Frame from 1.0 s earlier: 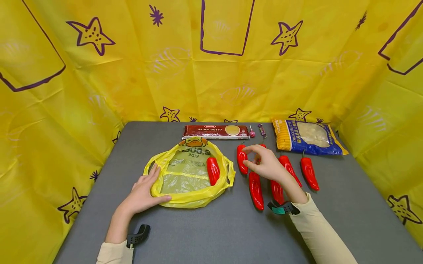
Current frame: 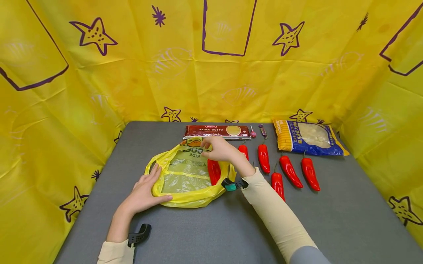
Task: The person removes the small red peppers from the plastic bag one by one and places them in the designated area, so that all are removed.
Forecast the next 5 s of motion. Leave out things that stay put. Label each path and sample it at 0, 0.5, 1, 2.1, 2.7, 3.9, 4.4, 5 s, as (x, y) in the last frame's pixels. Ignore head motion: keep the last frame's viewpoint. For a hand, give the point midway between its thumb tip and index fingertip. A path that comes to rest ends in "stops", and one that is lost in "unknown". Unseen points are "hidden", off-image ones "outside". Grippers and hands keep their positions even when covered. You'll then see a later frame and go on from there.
small red pepper: (213, 171) (213, 172) (212, 172) (201, 162) (208, 164) (239, 168) (267, 169) (308, 175)
right hand: (199, 152) (203, 165) (203, 170) (192, 152) (199, 155) (234, 155) (266, 155) (308, 161)

